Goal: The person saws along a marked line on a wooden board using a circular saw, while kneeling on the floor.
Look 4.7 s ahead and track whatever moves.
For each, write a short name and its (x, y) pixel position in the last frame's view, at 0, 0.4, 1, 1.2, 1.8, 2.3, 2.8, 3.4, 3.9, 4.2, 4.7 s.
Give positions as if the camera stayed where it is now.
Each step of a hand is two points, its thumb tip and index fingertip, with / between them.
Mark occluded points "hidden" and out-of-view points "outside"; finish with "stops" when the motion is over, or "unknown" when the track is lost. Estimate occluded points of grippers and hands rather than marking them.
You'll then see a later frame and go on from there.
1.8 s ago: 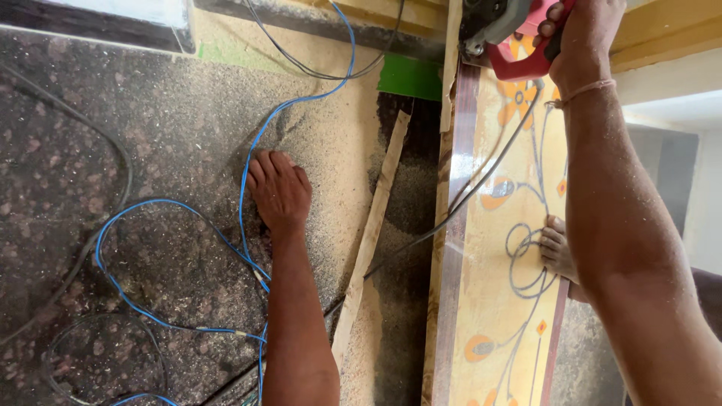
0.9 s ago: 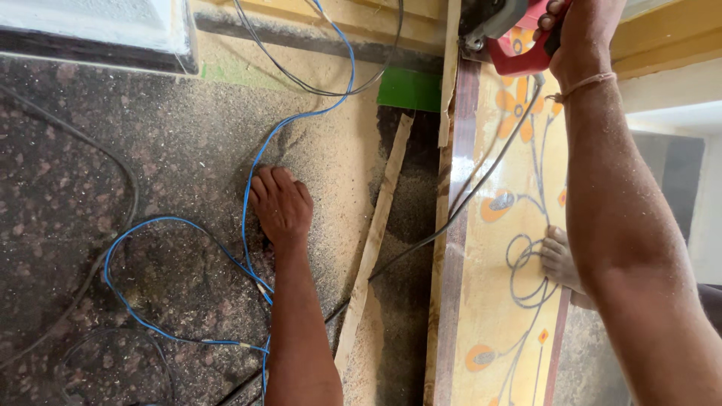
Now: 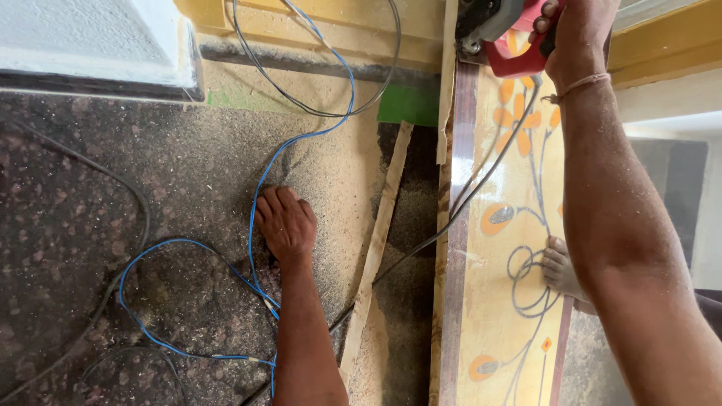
red circular saw: (505, 29) (505, 22) (509, 12) (509, 7) (506, 1) outside outside outside outside outside outside

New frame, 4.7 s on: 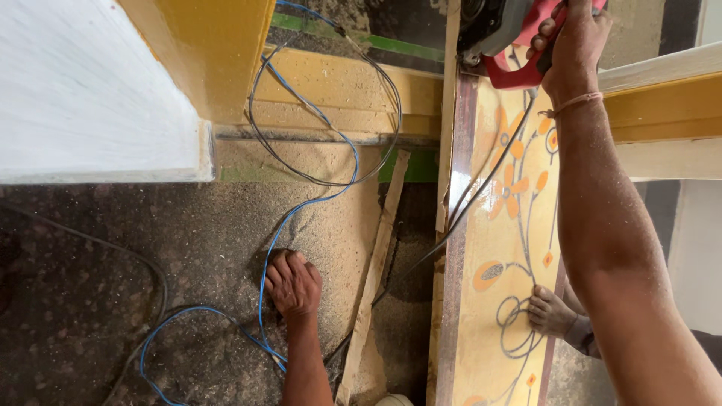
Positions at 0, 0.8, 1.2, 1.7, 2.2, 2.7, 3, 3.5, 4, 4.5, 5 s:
red circular saw: (508, 36) (506, 28) (509, 18) (509, 8) outside outside outside outside outside outside outside
left hand: (303, 258)/(297, 259) (315, 223)/(307, 222) stops
right hand: outside/(566, 17) outside outside outside outside outside outside outside outside outside outside

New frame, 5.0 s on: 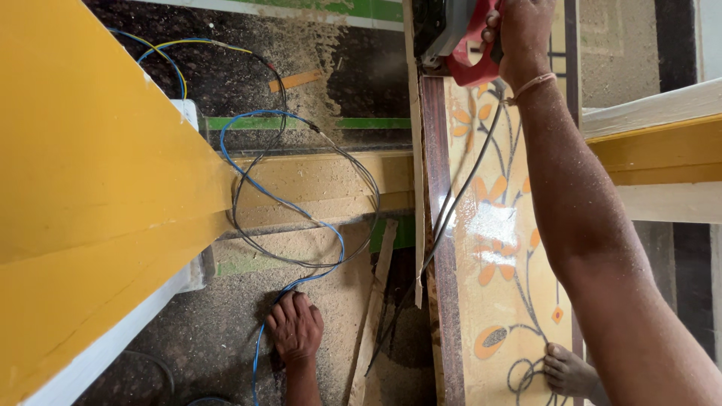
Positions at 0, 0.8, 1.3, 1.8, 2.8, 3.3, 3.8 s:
red circular saw: (457, 36) (457, 33) (455, 25) (456, 19) (455, 14) (454, 12) (454, 7)
right hand: outside/(505, 9) outside outside outside unknown

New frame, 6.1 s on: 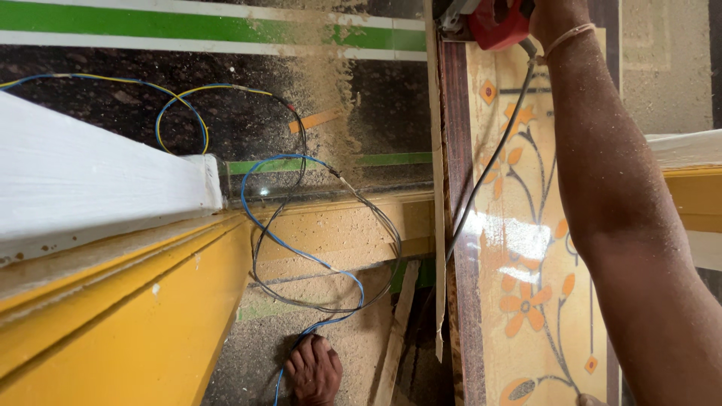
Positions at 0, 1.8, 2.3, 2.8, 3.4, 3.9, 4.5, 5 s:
red circular saw: hidden hidden hidden (477, 44) outside outside outside outside
blue and black power cable: (329, 320) (329, 320) (329, 320) (329, 320) (329, 320) (329, 320) (329, 320) outside
left hand: (326, 343)/(320, 341) (324, 342)/(320, 341) (323, 339)/(316, 336) (322, 345)/(318, 342) (330, 382)/(320, 374) outside outside outside

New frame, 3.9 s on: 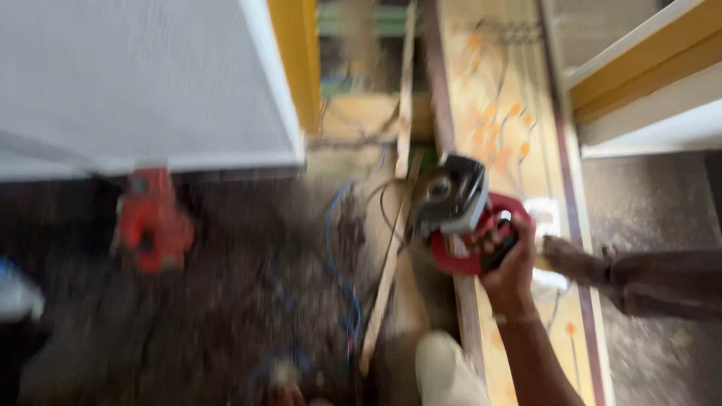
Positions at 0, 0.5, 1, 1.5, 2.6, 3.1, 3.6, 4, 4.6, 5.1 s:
red circular saw: (466, 217) (443, 247) (513, 271) (518, 282) hidden hidden hidden (642, 333) outside outside
blue and black power cable: (344, 288) (344, 288) (348, 319) (306, 332) (273, 361) (270, 365) (246, 346) outside hidden hidden
left hand: (303, 359)/(296, 354) (340, 378)/(334, 370) (357, 351)/(333, 341) (288, 375)/(281, 371) outside outside (237, 403)/(206, 399) outside unknown
right hand: (516, 218)/(503, 228) (492, 244)/(478, 254) (576, 281)/(564, 293) (582, 293)/(570, 309) unknown

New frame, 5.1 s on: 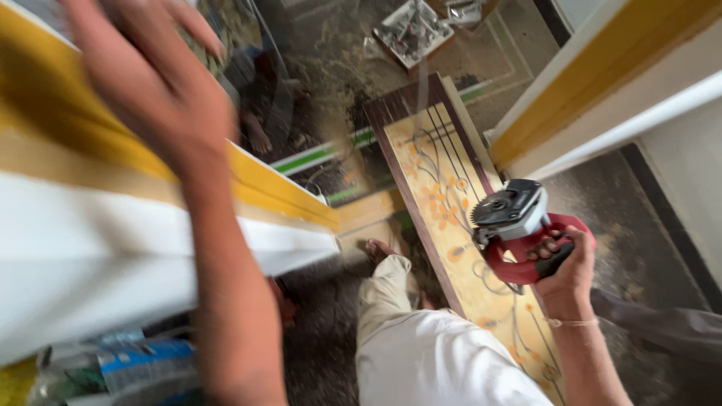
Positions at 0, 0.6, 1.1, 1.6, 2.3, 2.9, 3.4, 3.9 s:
red circular saw: (525, 231) (466, 103) (380, 38) (343, 3) (268, 20) (228, 53) (190, 130) (196, 181)
blue and black power cable: (305, 169) (281, 111) (276, 114) (268, 120) (246, 130) (244, 142) (259, 161) (264, 162)
left hand: (197, 62)/(206, 48) (252, 101)/(268, 100) (248, 102)/(256, 107) (246, 122)/(251, 129) (253, 124)/(240, 131) (257, 131)/(259, 139) (288, 143)/(292, 147) (280, 140)/(282, 146)
right hand: (569, 228)/(559, 235) (485, 117)/(479, 120) (416, 31)/(415, 37) (373, 5)/(378, 11) (302, 5)/(306, 8) (242, 56)/(244, 54) (207, 124)/(211, 126) (209, 174)/(212, 176)

